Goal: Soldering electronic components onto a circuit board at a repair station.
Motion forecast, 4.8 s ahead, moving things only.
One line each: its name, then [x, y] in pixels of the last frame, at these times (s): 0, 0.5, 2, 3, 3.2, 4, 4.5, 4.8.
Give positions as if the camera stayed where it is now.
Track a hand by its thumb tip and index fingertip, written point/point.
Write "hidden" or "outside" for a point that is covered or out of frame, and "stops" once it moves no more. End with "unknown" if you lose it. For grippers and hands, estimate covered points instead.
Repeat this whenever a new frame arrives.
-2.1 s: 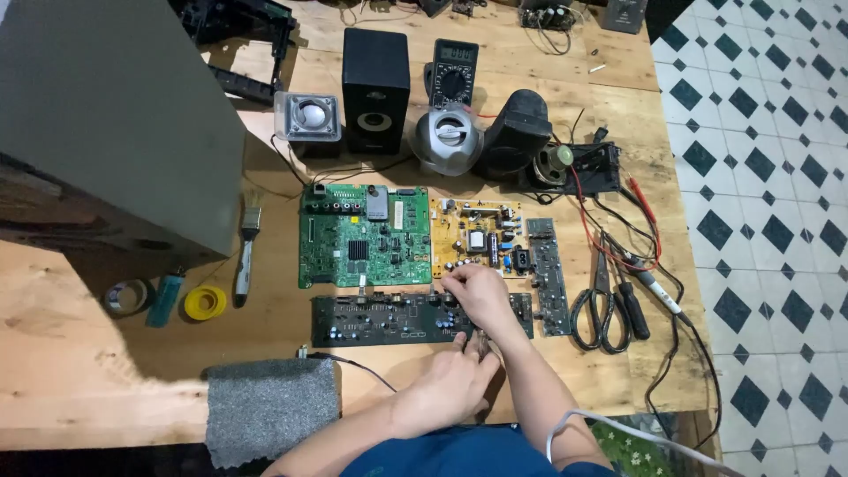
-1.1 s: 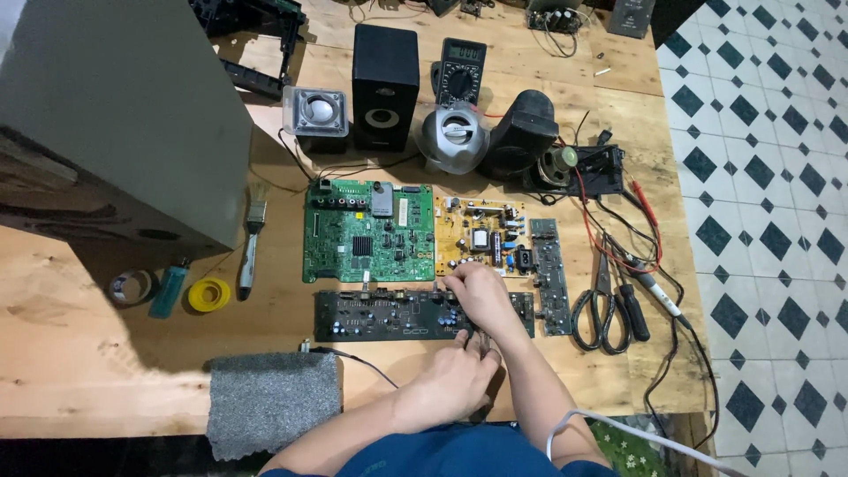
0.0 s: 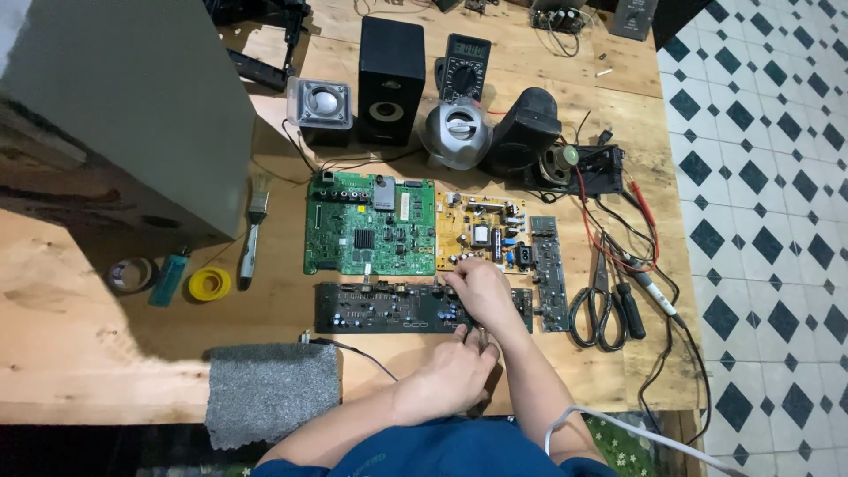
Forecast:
left hand: [484, 395]/[490, 343] [485, 388]/[489, 349] [479, 371]/[489, 348] [481, 381]/[485, 349] [479, 377]/[488, 349] [473, 376]/[473, 378] [469, 376]/[473, 378] [464, 374]/[470, 378]
right hand: [444, 273]/[461, 288] [432, 277]/[447, 291] [422, 277]/[446, 289] [430, 277]/[447, 292] [429, 276]/[450, 288] [350, 269]/[365, 276] [347, 272]/[365, 271] [360, 274]/[351, 270]

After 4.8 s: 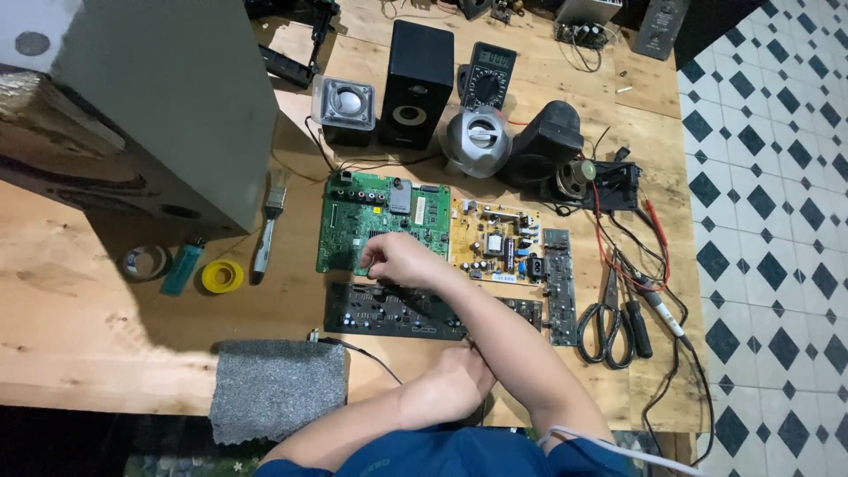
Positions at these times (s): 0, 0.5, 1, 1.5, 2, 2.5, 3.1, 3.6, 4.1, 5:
left hand: [467, 381]/[473, 385] [467, 384]/[471, 391] [470, 380]/[476, 379] [469, 381]/[477, 376] [477, 378]/[489, 366] [475, 377]/[494, 356] [472, 381]/[497, 354] [474, 383]/[495, 355] [469, 393]/[490, 363] [482, 373]/[490, 360]
right hand: [372, 273]/[363, 269] [363, 264]/[371, 268] [366, 271]/[381, 279] [363, 267]/[389, 275] [365, 273]/[382, 279] [429, 273]/[450, 281] [438, 285]/[454, 290] [431, 279]/[455, 288] [450, 277]/[472, 288] unknown

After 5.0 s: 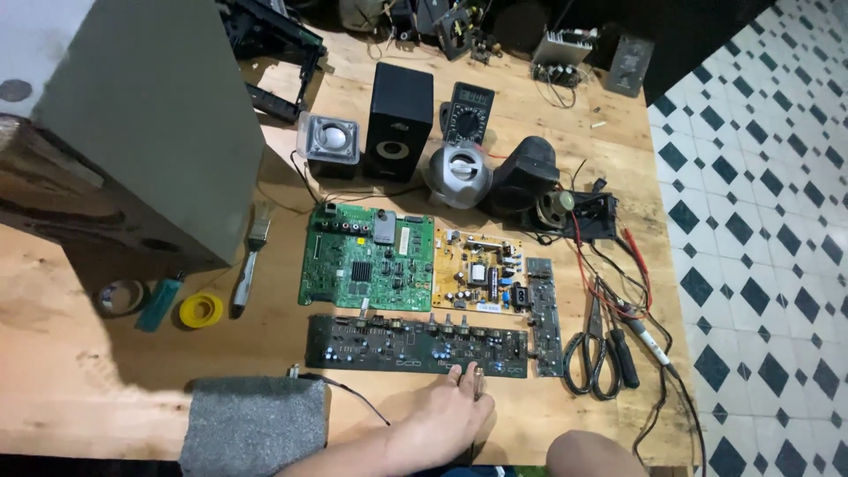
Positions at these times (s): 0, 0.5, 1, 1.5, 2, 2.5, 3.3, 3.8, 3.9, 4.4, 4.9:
slim translucent tester screwdriver: [478, 383] [479, 381] [480, 381] [484, 374] [484, 376] [483, 375] [490, 410] [482, 414] [482, 413] [492, 367] [556, 379]
left hand: [470, 410]/[478, 396] [467, 406]/[478, 396] [455, 401]/[477, 394] [488, 398]/[486, 395] [477, 398]/[485, 390] [473, 400]/[489, 377] [480, 402]/[487, 385] [480, 403]/[483, 375] [479, 408]/[491, 369] [483, 414]/[515, 362] [467, 414]/[477, 376]

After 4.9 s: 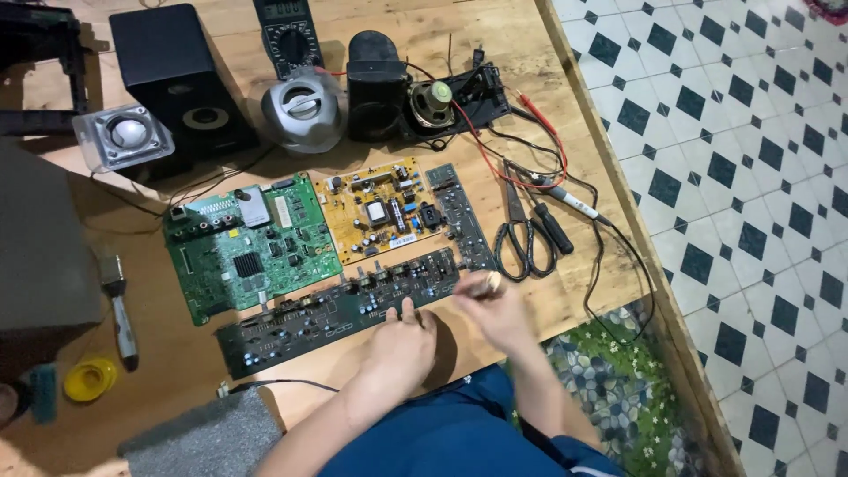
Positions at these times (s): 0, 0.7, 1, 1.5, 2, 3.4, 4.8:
slim translucent tester screwdriver: [482, 288] [439, 308] [480, 292] [478, 278] [465, 287] [460, 286] [430, 271]
left hand: [423, 349]/[422, 310] [416, 342]/[424, 319] [419, 338]/[420, 322] [425, 325]/[426, 322] [436, 336]/[428, 321] stops
right hand: [455, 299]/[453, 288] [417, 304]/[420, 298] [461, 282]/[463, 292] [446, 277]/[461, 273] [435, 283]/[436, 281] [428, 280]/[428, 278] [415, 276]/[413, 271]

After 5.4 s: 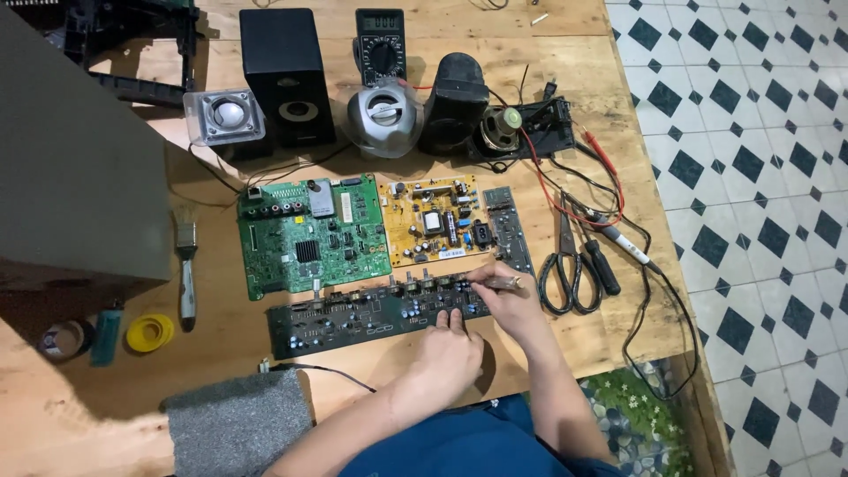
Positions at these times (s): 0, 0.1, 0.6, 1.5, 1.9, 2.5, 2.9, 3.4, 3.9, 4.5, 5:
slim translucent tester screwdriver: [497, 284] [495, 282] [479, 292] [463, 302] [451, 307] [440, 299] [459, 300] [475, 290] [503, 279] [509, 277] [506, 286]
right hand: [474, 285]/[472, 280] [473, 285]/[472, 281] [461, 292]/[459, 287] [461, 299]/[451, 295] [444, 303]/[438, 301] [452, 299]/[435, 293] [437, 298]/[439, 298] [459, 291]/[460, 292] [477, 280]/[482, 281] [482, 277]/[489, 280] [481, 285]/[485, 288]

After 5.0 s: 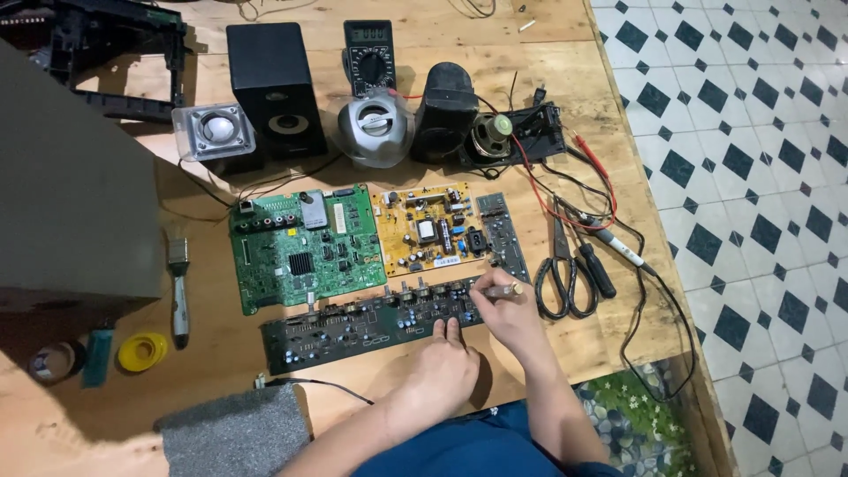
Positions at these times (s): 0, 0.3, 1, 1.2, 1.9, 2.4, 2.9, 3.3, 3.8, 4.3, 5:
slim translucent tester screwdriver: [500, 291] [497, 301] [498, 303] [501, 308] [502, 305] [502, 304] [502, 301] [499, 303] [498, 304] [503, 316] [505, 308]

